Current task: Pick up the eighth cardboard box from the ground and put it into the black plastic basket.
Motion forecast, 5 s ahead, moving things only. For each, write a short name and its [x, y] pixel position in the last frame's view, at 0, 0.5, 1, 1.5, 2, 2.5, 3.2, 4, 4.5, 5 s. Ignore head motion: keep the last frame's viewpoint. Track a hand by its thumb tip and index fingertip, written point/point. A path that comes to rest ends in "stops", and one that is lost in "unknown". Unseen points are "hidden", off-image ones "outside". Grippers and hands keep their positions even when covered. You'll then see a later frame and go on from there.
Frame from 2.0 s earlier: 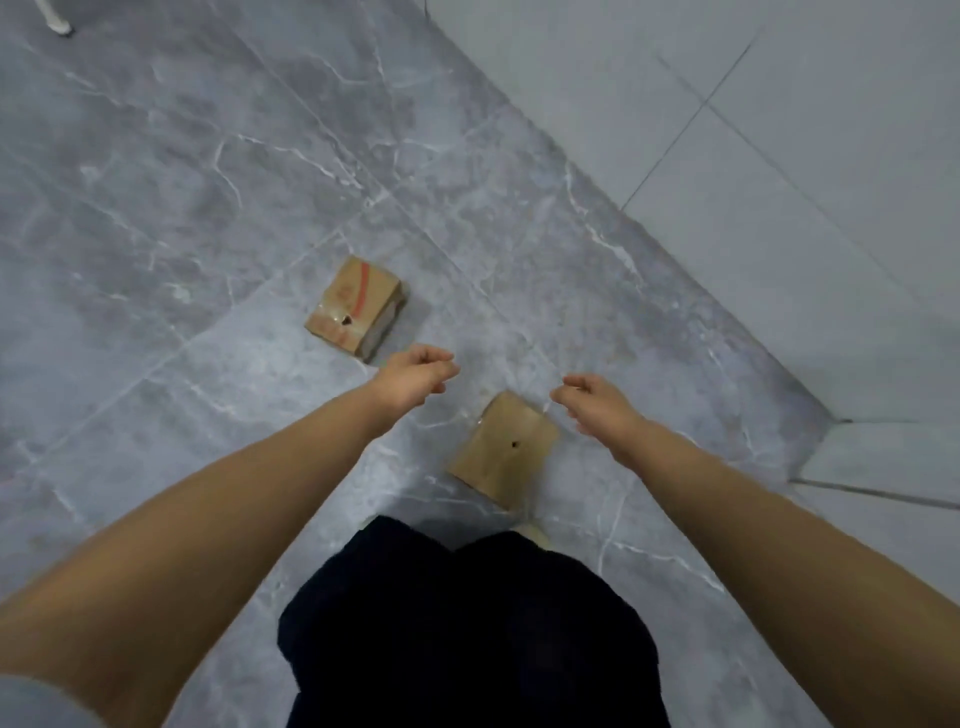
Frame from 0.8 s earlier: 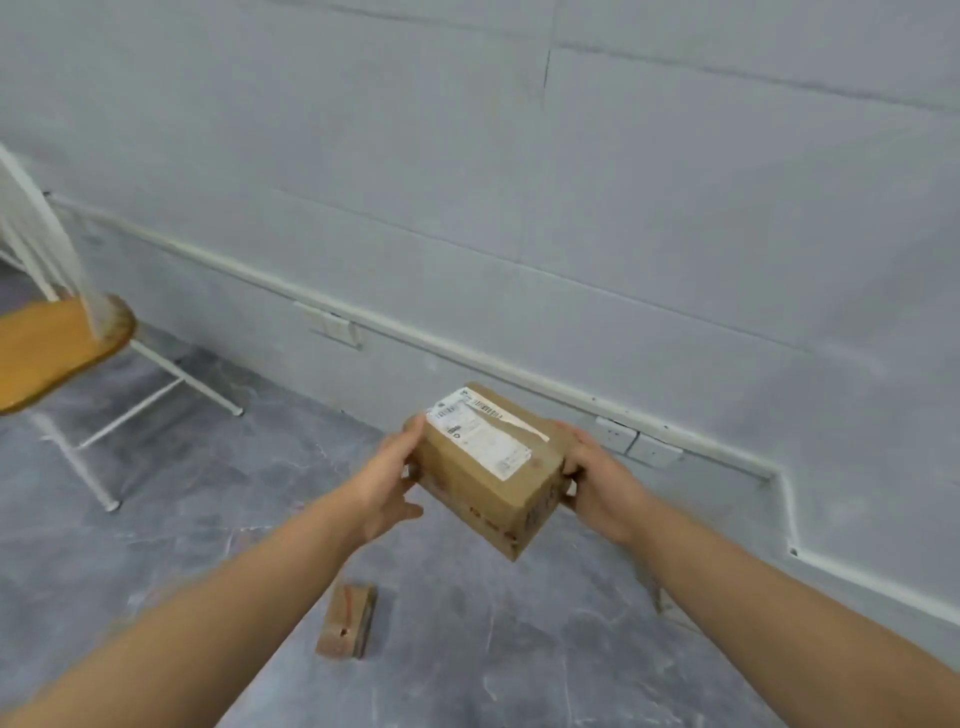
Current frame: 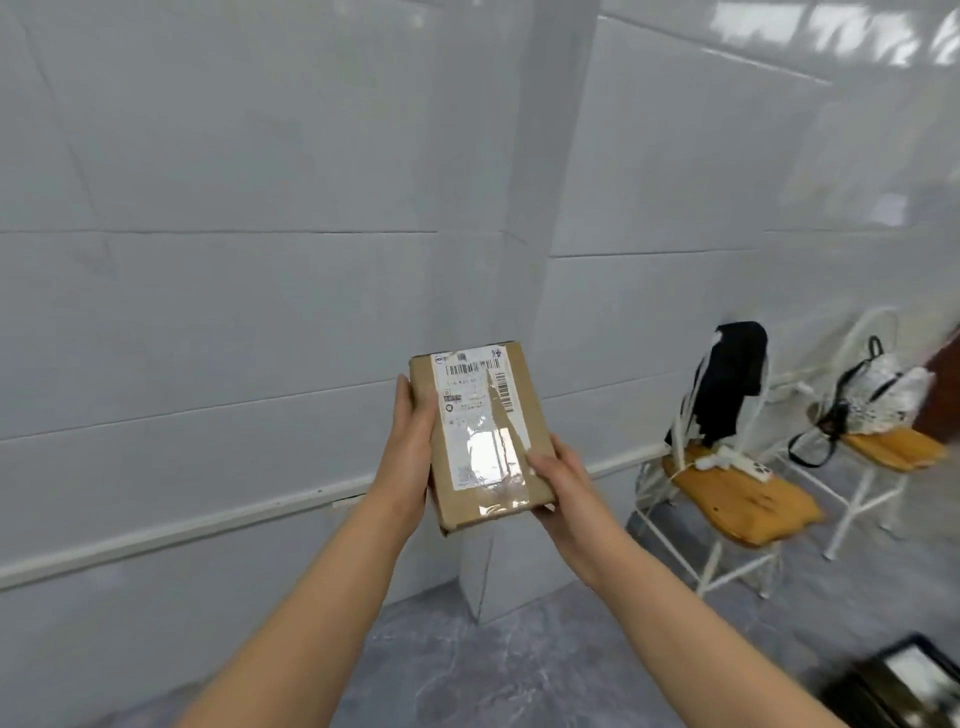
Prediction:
cardboard box with torn white label: [480, 435] [922, 504] outside outside outside outside outside outside outside outside
left hand: [435, 381]/[425, 367] [864, 453]/[860, 442] outside outside outside outside outside outside outside outside
right hand: [520, 456]/[525, 430] [954, 547]/[953, 515] outside outside outside outside outside outside outside outside

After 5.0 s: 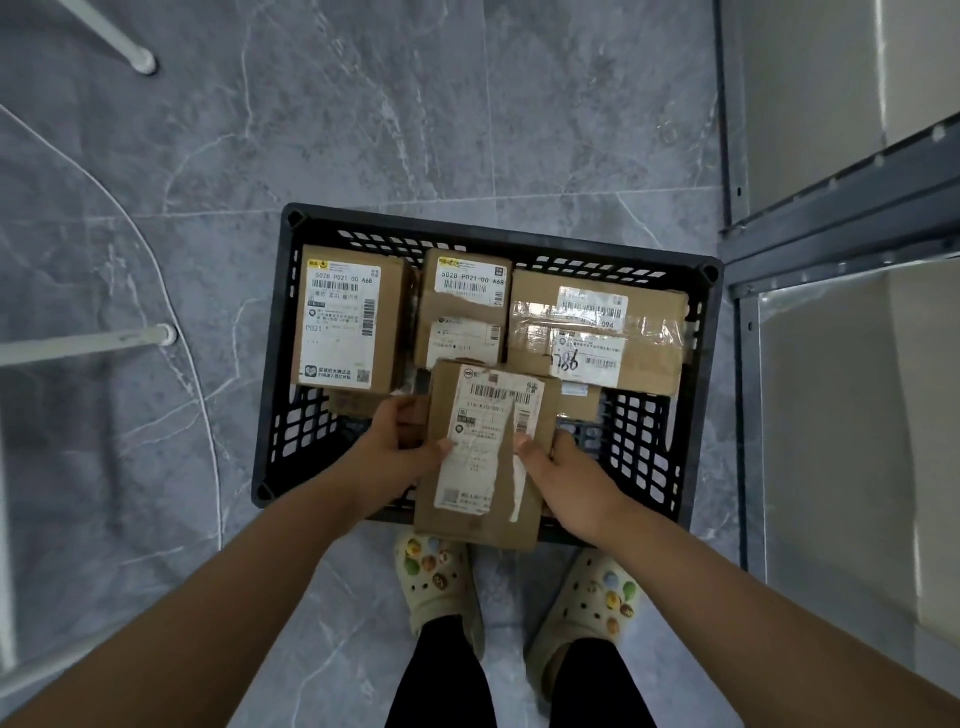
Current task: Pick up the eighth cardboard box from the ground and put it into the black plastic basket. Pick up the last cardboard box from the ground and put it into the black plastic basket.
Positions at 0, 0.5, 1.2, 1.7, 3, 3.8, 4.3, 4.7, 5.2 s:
cardboard box with torn white label: [486, 453] [488, 439] [402, 461] [460, 443] hidden hidden hidden hidden hidden
left hand: [451, 442]/[421, 399] [445, 360]/[475, 385] [314, 458]/[368, 434] [398, 457]/[426, 443] unknown
right hand: [512, 430]/[519, 428] [479, 467]/[535, 405] [383, 445]/[378, 374] [464, 427]/[460, 363] unknown

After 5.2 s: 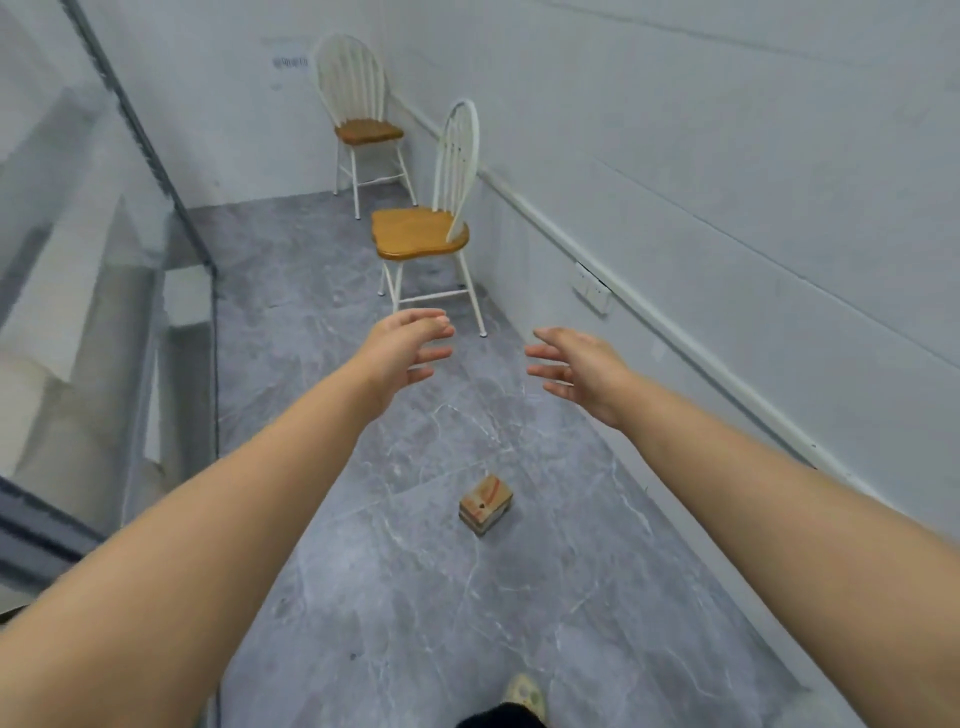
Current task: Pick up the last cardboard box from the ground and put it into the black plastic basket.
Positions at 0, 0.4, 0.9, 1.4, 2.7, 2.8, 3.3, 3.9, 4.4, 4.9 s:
taped cardboard box with red stripe: [485, 504] [485, 504] [485, 504] [485, 504] [572, 199] [584, 175] [721, 138] outside hidden hidden
left hand: [447, 318]/[451, 314] [466, 270]/[467, 268] [473, 350]/[473, 350] [476, 464]/[471, 466] [561, 173]/[556, 196] [573, 151]/[571, 173] [692, 71]/[718, 101] outside unknown
right hand: [533, 329]/[531, 336] [511, 272]/[506, 274] [509, 362]/[508, 363] [507, 467]/[511, 470] [592, 197]/[600, 204] [606, 165]/[619, 185] [780, 122]/[744, 162] outside unknown

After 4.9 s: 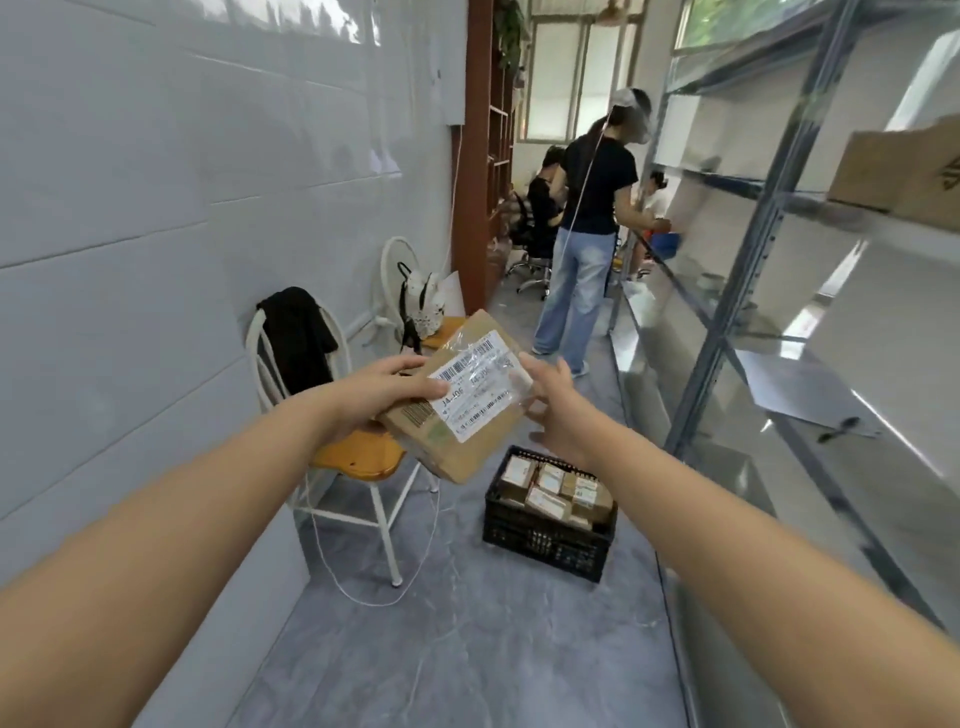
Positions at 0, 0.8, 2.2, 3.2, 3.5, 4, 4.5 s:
taped cardboard box with red stripe: [462, 396] [623, 332] [593, 490] [590, 497] [588, 503] [588, 502] [589, 486]
left hand: [453, 393]/[447, 369] [616, 323]/[605, 336] [582, 491]/[590, 504] [587, 501]/[570, 504] [584, 508]/[570, 501] [582, 510]/[571, 515] [561, 484]/[558, 476]
right hand: [509, 360]/[543, 354] [650, 343]/[639, 354] [598, 490]/[605, 500] [600, 513]/[602, 510] [594, 533]/[600, 522] [591, 519]/[594, 505] [599, 498]/[599, 497]

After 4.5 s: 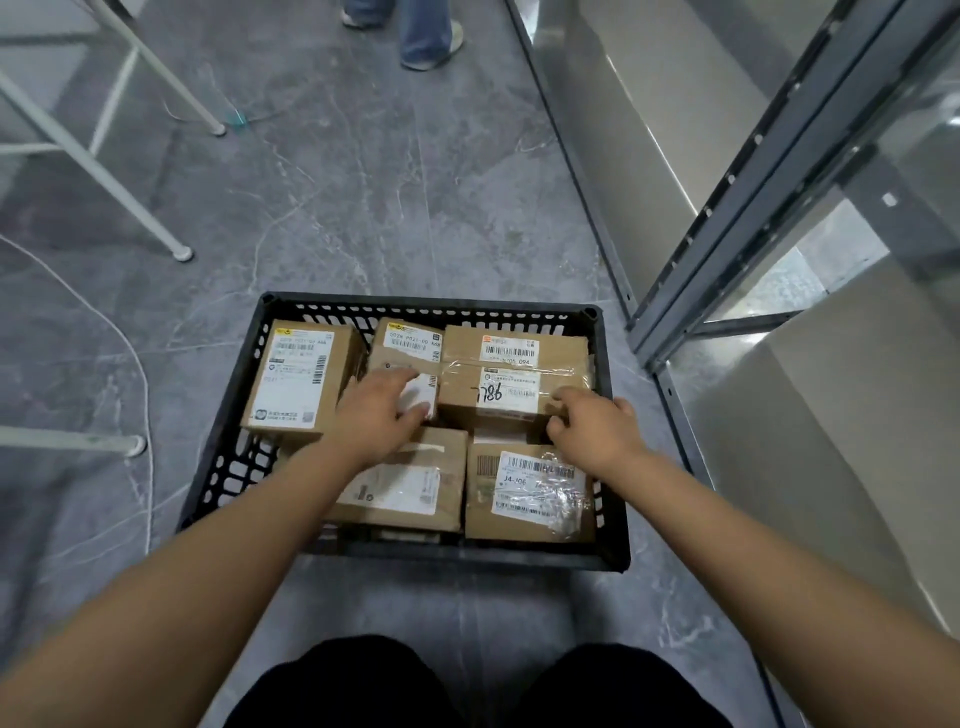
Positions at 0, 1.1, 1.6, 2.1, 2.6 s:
black plastic basket: [417, 429] [447, 438] [438, 436] stops
left hand: [427, 399]/[417, 365] [253, 454]/[248, 483] [341, 452]/[320, 400] [350, 408]/[349, 379] [398, 419]/[377, 372]
right hand: [554, 411]/[550, 396] [612, 392]/[611, 330] [554, 427]/[543, 372] [529, 416]/[530, 378] [418, 414]/[417, 436]

